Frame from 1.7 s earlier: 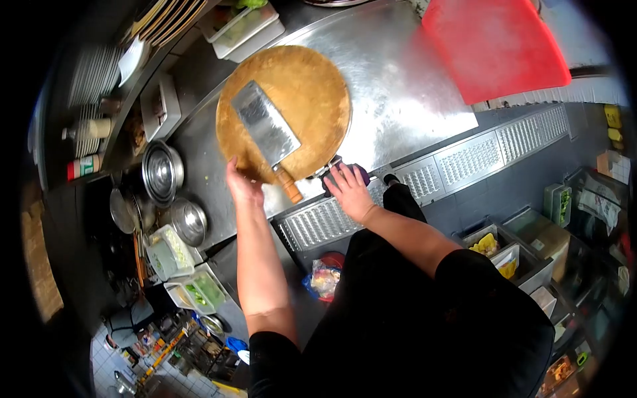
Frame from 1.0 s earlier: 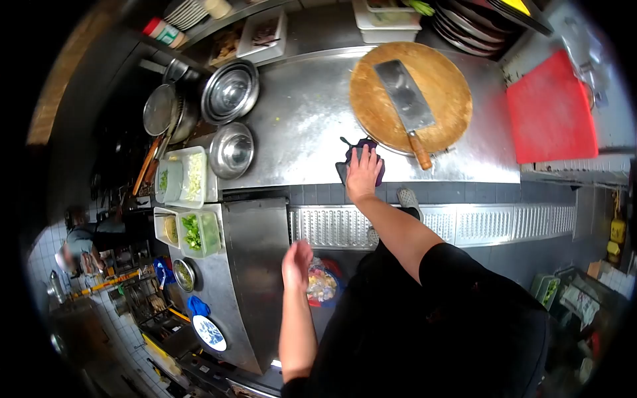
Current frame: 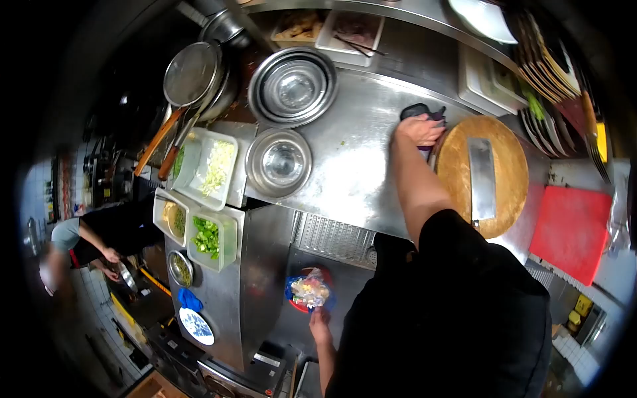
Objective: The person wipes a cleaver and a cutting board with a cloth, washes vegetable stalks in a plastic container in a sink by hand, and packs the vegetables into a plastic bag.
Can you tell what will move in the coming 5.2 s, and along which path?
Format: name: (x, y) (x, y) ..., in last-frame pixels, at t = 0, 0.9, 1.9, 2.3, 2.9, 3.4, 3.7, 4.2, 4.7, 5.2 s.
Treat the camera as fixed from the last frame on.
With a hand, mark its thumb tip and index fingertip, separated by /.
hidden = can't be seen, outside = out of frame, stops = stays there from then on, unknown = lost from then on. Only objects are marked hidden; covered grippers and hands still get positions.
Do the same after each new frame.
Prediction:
purple and gray cloth: (422, 120) (309, 208) (275, 349) (278, 361) (288, 363) (308, 395) (300, 385) (313, 280) (355, 187) (347, 159)
left hand: (319, 309)/(325, 309) (348, 343)/(352, 343) (404, 355)/(406, 353) (408, 354)/(411, 351) (371, 369)/(372, 367) (313, 397)/(308, 391) (320, 382)/(299, 386) (375, 354)/(374, 354) (381, 354)/(381, 353) (388, 349)/(384, 348)
right hand: (425, 114)/(443, 120) (306, 216)/(297, 200) (275, 353)/(268, 349) (276, 362)/(266, 363) (280, 367)/(276, 365) (298, 397)/(292, 394) (305, 392)/(300, 382) (307, 288)/(306, 278) (350, 185)/(351, 172) (355, 173)/(338, 155)

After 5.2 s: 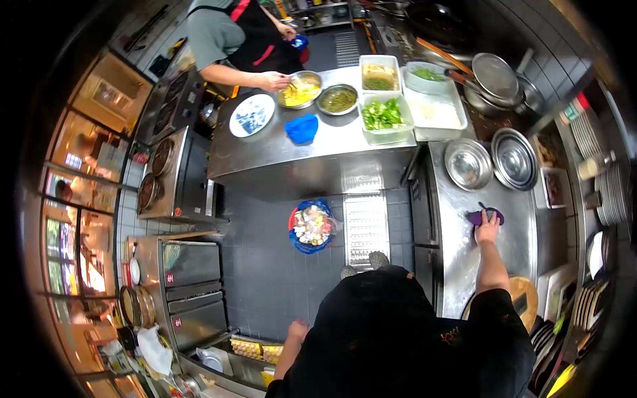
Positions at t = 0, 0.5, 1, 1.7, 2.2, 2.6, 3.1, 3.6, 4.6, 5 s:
purple and gray cloth: (485, 217) (493, 233) (508, 240) (504, 222) (489, 241) (466, 256) (442, 311) (447, 374) (499, 358) (469, 372)
left hand: (308, 324)/(302, 319) (312, 312)/(308, 309) (308, 298)/(304, 296) (306, 290)/(303, 287) (318, 282)/(313, 280) (319, 273)/(314, 271) (304, 271)/(301, 267) (317, 280)/(315, 275) (328, 337)/(323, 331) (310, 347)/(306, 343)
right hand: (476, 227)/(485, 209) (485, 238)/(492, 234) (503, 243)/(509, 234) (495, 231)/(500, 217) (480, 247)/(486, 239) (456, 263)/(461, 255) (431, 319)/(435, 310) (433, 382)/(445, 374) (499, 359)/(511, 349) (467, 370)/(480, 361)

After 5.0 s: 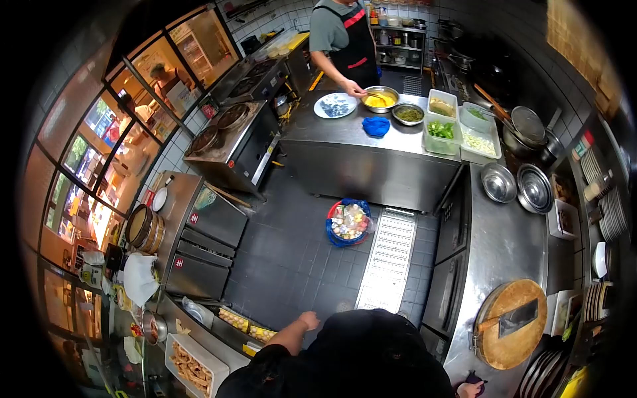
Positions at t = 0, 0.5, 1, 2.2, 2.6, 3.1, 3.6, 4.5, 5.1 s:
purple and gray cloth: (472, 384) (440, 325) (396, 254) (300, 268) (272, 362) (283, 396) outside hidden hidden
left hand: (318, 321)/(314, 316) (292, 299)/(291, 296) (294, 349)/(293, 351) (332, 362)/(333, 367) (273, 367)/(270, 357) (287, 389)/(280, 384) outside (321, 383)/(325, 384) outside
right hand: (470, 381)/(484, 374) (427, 326)/(433, 316) (398, 255)/(401, 254) (306, 263)/(299, 263) (278, 358)/(257, 363) (297, 396)/(271, 395) (160, 327)/(134, 305) (54, 224)/(48, 200) (88, 309)/(74, 289)

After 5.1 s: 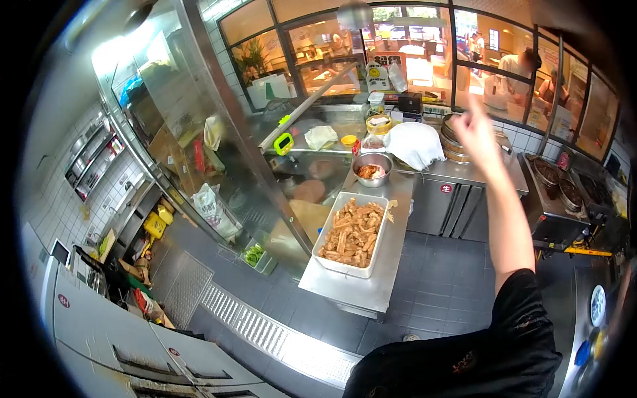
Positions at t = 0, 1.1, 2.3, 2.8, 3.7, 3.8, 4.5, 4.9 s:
purple and gray cloth: hidden hidden (217, 365) (204, 353) (140, 287) (137, 278) (133, 264) (123, 257)
left hand: (331, 387)/(331, 392) (306, 397)/(305, 397) (218, 360)/(218, 357) (205, 349)/(205, 353) (141, 284)/(140, 289) (137, 276)/(137, 280) (134, 261)/(135, 265) (123, 255)/(123, 258)
right hand: (456, 119)/(467, 91) (394, 106)/(422, 78) (223, 310)/(228, 302) (201, 270)/(207, 264) (185, 237)/(183, 236) (184, 236)/(183, 235) (133, 210)/(135, 210) (123, 210)/(124, 212)

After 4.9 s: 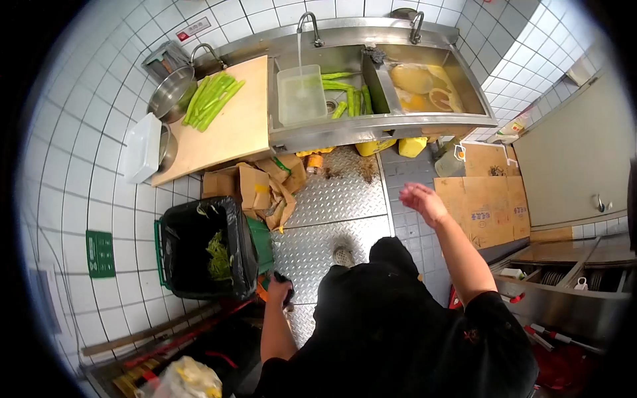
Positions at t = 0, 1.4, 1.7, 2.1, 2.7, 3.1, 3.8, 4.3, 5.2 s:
purple and gray cloth: (284, 288) (323, 108) (347, 91) (343, 88) (338, 84) (336, 81) (339, 82) (338, 83) (357, 89)
left hand: (286, 285)/(278, 280) (331, 87)/(322, 90) (326, 89)/(313, 92) (306, 86)/(311, 85) (309, 81)/(312, 81) (294, 96)/(292, 100) (297, 97)/(298, 101) (289, 100)/(288, 103) (349, 71)/(349, 71)
right hand: (411, 188)/(405, 185) (331, 55)/(331, 65) (348, 75)/(344, 80) (347, 75)/(343, 79) (339, 76)/(339, 77) (345, 71)/(344, 70) (345, 72)/(346, 70) (344, 74)/(344, 72) (366, 71)/(359, 76)

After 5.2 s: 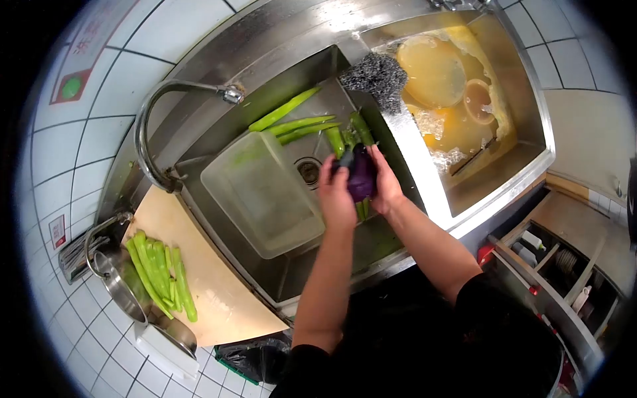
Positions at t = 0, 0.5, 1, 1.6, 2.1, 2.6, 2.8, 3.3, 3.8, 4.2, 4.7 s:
purple and gray cloth: (358, 172) (372, 191) (332, 228) (291, 265) (210, 295) stops
peeled green vegetable stalk: (329, 194) (329, 194) (329, 194) (329, 194) (329, 182) (342, 188) (338, 189) (252, 210) (247, 197) stops
bunch of green vegetable stalks: (350, 139) (350, 139) (350, 139) (350, 139) (344, 155) (355, 164) (349, 179) (265, 198) (268, 185) stops
peeled green vegetable stalk: (297, 124) (297, 124) (297, 124) (297, 124) (297, 124) (297, 124) (297, 124) (297, 124) (297, 124) (295, 123) (284, 119)
left hand: (341, 170)/(335, 155) (376, 197)/(371, 179) (381, 204)/(382, 204) (276, 266)/(273, 257) (341, 207)/(325, 190) (346, 183)/(336, 177) (337, 187)/(331, 178) (243, 203)/(238, 197) (296, 247)/(284, 233) (308, 222)/(298, 215) (327, 228)/(319, 229)
right hand: (375, 149)/(358, 154) (384, 175)/(362, 178) (379, 193)/(364, 200) (359, 186)/(373, 177) (352, 179)/(366, 144) (354, 175)/(373, 141) (349, 189)/(346, 172) (259, 215)/(255, 194) (321, 160)/(312, 138) (293, 134)/(280, 113) (305, 136)/(297, 114)

